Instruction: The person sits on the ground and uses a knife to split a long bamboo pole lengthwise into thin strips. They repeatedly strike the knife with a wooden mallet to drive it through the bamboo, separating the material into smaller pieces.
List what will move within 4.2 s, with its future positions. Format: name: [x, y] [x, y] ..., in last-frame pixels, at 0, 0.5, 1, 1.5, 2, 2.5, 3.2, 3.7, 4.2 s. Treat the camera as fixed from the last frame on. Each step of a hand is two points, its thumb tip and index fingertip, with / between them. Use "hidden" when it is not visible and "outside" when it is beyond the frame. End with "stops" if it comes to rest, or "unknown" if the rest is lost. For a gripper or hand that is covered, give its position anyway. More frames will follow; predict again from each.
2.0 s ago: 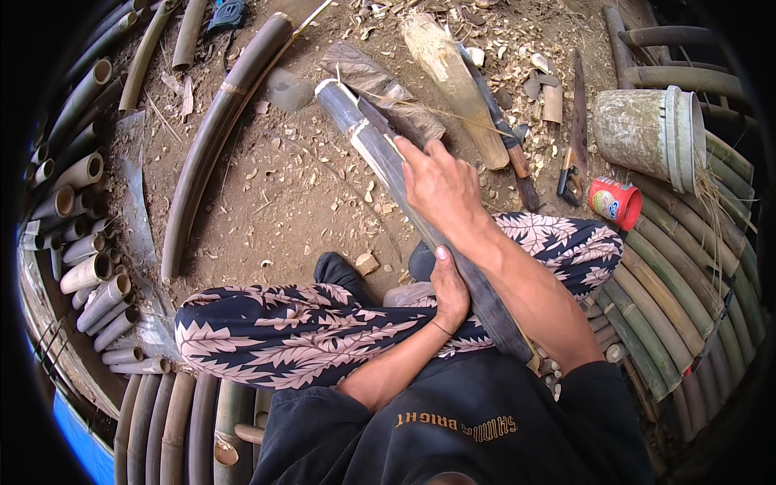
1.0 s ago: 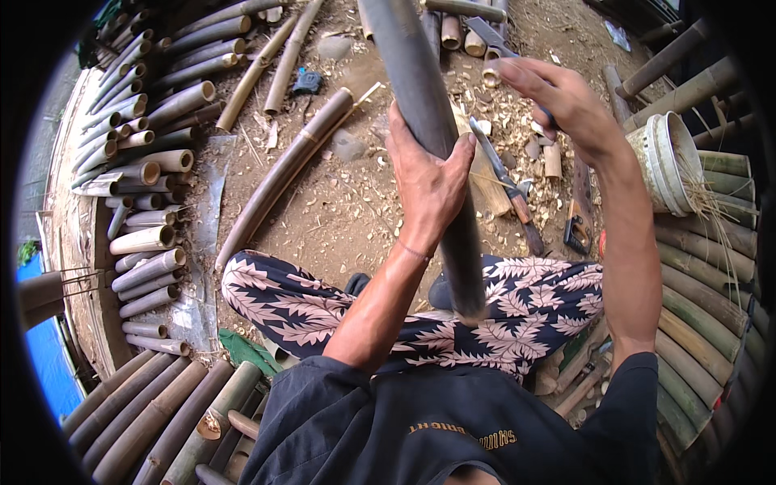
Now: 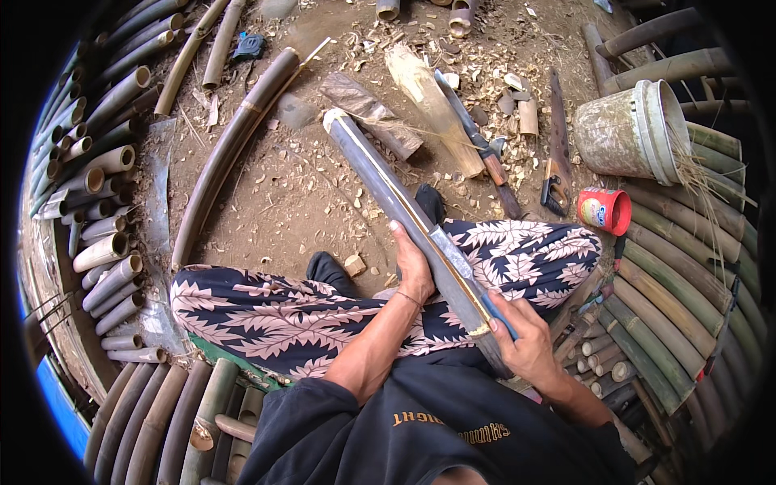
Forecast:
blue-handled knife: [473, 281] [468, 282] [418, 212] [373, 147] [361, 133] [424, 185] [431, 246] [384, 188] [346, 148]
left hand: [388, 224]/[425, 226] [392, 230]/[429, 238] [396, 231]/[429, 233] [392, 228]/[429, 238] [395, 226]/[421, 232] [382, 234]/[433, 232] [385, 231]/[436, 236] [396, 231]/[425, 234] [435, 240]/[432, 240]
right hand: [496, 322]/[494, 293] [490, 320]/[486, 293] [439, 240]/[433, 212] [385, 161]/[383, 144] [374, 161]/[371, 142] [459, 225]/[455, 192] [456, 279]/[448, 251] [400, 216]/[399, 193] [356, 169]/[360, 153]

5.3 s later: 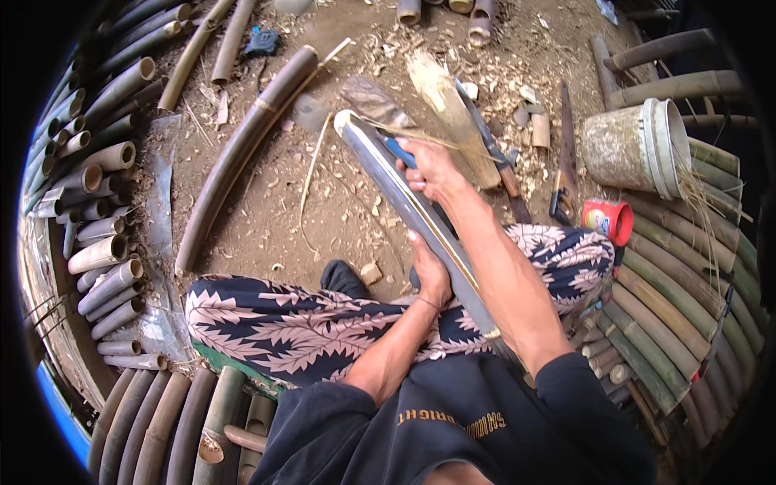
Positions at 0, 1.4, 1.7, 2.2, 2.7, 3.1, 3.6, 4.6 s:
dark split bamboo pole: [426, 230] [429, 235] [436, 227] [428, 233] [426, 232] [424, 230] [426, 227] [379, 144]
blue-handled knife: [388, 142] [368, 138] [389, 130] [497, 299] [499, 303] [471, 262] [442, 219] [619, 139]
left hand: [410, 231]/[436, 229] [432, 232]/[439, 231] [414, 222]/[447, 218] [399, 231]/[449, 229] [398, 231]/[449, 234] [399, 233]/[447, 235] [408, 233]/[438, 231] [391, 104]/[368, 107]
right hand: [396, 151]/[394, 150] [378, 172]/[376, 150] [396, 141]/[398, 118] [521, 326]/[514, 302] [523, 336]/[516, 313] [495, 299]/[487, 272] [461, 252]/[454, 224] [619, 172]/[626, 154]

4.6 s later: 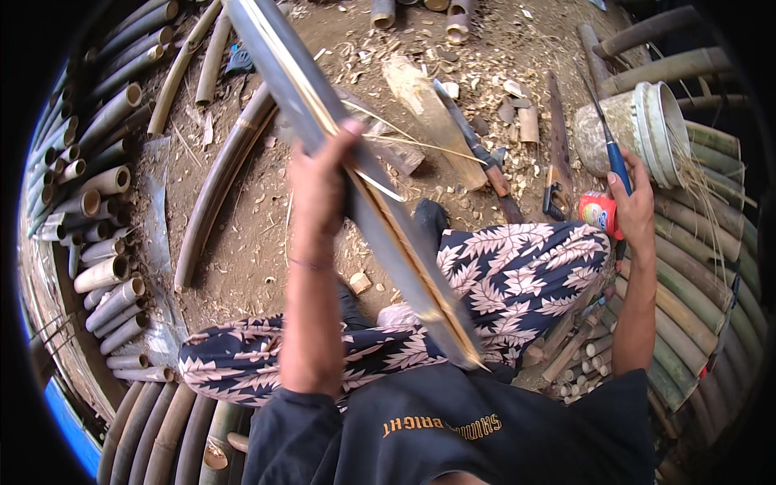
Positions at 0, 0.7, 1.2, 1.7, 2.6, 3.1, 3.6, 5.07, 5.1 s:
dark split bamboo pole: [346, 164] [311, 184] [313, 196] stops
blue-handled knife: [607, 136] [468, 228] stops
machete with wooden handle: [473, 139] [489, 135] [522, 105] [301, 115] [321, 149] [321, 151] [317, 160] [301, 166] [302, 166]
pale wooden log mallet: [434, 121] [434, 121] [434, 121] [442, 122] [519, 87] [427, 134] [411, 124] [451, 127] [452, 127]
left hand: [355, 122]/[340, 125] [307, 219]/[290, 181] [369, 185]/[320, 157] [290, 178]/[286, 162] [307, 181]/[285, 201] [308, 176]/[284, 199] [308, 192]/[287, 208] [293, 192]/[273, 212] [296, 191]/[276, 211]
right hand: [612, 171]/[618, 151] [497, 193]/[510, 171] [509, 179]/[508, 161] [443, 127]/[465, 104] [516, 134]/[503, 118] [442, 169]/[457, 113] [418, 159]/[442, 104] [439, 168]/[469, 121] [439, 168]/[469, 122]

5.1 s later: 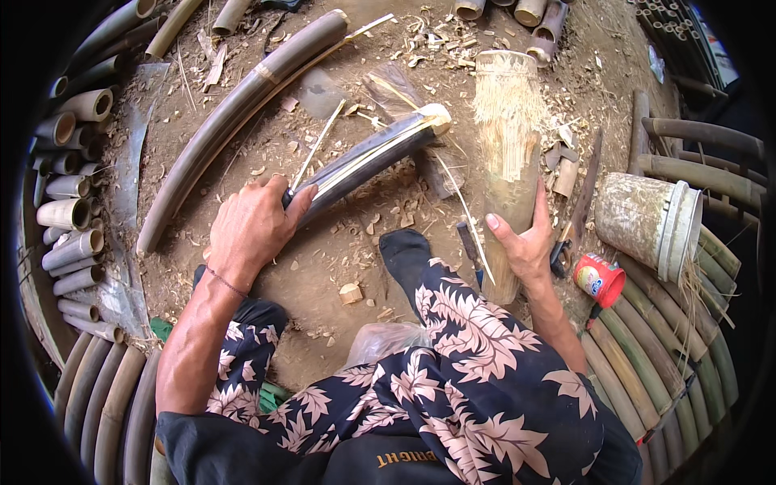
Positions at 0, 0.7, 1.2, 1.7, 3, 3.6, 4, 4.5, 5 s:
machete with wooden handle: [333, 167] [340, 166] [335, 176] [334, 161] [349, 162] [341, 169] [340, 171] [341, 173] [332, 175]
pale wooden log mallet: [510, 167] [456, 149] [427, 144] [522, 147] [489, 135] [470, 126] [508, 144] [500, 147] [436, 145]
left hand: [311, 191]/[276, 206] [316, 192]/[287, 199] [319, 196]/[293, 206] [287, 199]/[265, 220] [327, 197]/[298, 211] [323, 208]/[295, 220] [327, 209]/[296, 224] [321, 207]/[293, 224] [317, 206]/[293, 219]
right hand: [491, 216]/[531, 170] [444, 202]/[493, 141] [420, 189]/[462, 122] [502, 190]/[543, 149] [460, 195]/[513, 133] [445, 190]/[503, 132] [483, 195]/[530, 143] [478, 198]/[522, 143] [433, 207]/[474, 138]

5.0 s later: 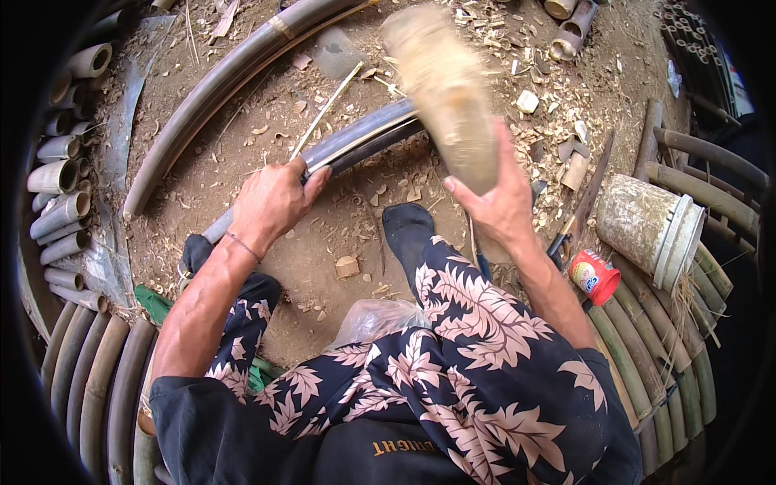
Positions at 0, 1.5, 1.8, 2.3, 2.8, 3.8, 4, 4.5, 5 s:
dark split bamboo pole: [321, 159] [321, 159] [321, 159] [311, 111] [319, 272] [432, 284] [432, 278] [427, 268] [425, 267]
blue-handled knife: [481, 261] [481, 261] [481, 261] [481, 261] [487, 281] [502, 354] [484, 352] [469, 320] [452, 289]
machete with wooden handle: [346, 137] [192, 220] [503, 97] [543, 157] [536, 166] stops
pale wooden log mallet: [458, 119] [529, 127] [516, 120] stops
left hand: [323, 170]/[295, 183] [164, 267]/[154, 292] [463, 203]/[459, 160] [303, 166]/[285, 136] [51, 200]/[198, 112] [401, 257]/[431, 259] [403, 253]/[425, 254] [408, 255]/[419, 249] [409, 252]/[425, 247]
right hand: [450, 183]/[499, 117] [510, 136]/[551, 122] [495, 159]/[442, 149] [510, 197]/[539, 183] [507, 268]/[506, 264] [504, 368]/[509, 341] [493, 381]/[495, 356] [482, 357]/[481, 330] [465, 320]/[463, 293]

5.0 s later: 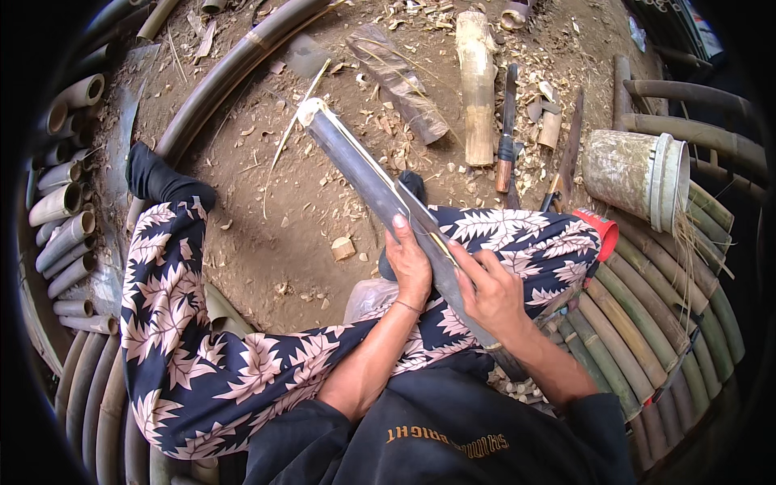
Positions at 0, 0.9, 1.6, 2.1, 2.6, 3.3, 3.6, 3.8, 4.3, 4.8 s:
dark split bamboo pole: [415, 233] [411, 222] [405, 216] [416, 227] [416, 228] [410, 219] [411, 221] [421, 229] [210, 143] [373, 265]
blue-handled knife: [436, 233] [377, 155] [439, 147] [481, 311] [459, 272] [377, 152] [359, 138] [380, 102] [456, 116] [498, 153]
left hand: [396, 217]/[414, 217] [403, 213]/[406, 204] [374, 217]/[425, 209] [373, 215]/[429, 216] [378, 217]/[429, 216] [383, 217]/[417, 206] [384, 219]/[407, 209] [382, 210]/[416, 207] [173, 18]/[236, 72] [340, 288]/[323, 265]
right hand: [460, 274]/[453, 244] [395, 183]/[386, 157] [468, 198]/[465, 166] [503, 341]/[499, 315] [480, 303]/[476, 275] [396, 176]/[396, 154] [370, 160]/[372, 140] [397, 121]/[401, 108] [454, 128]/[474, 116] [481, 46]/[488, 87]

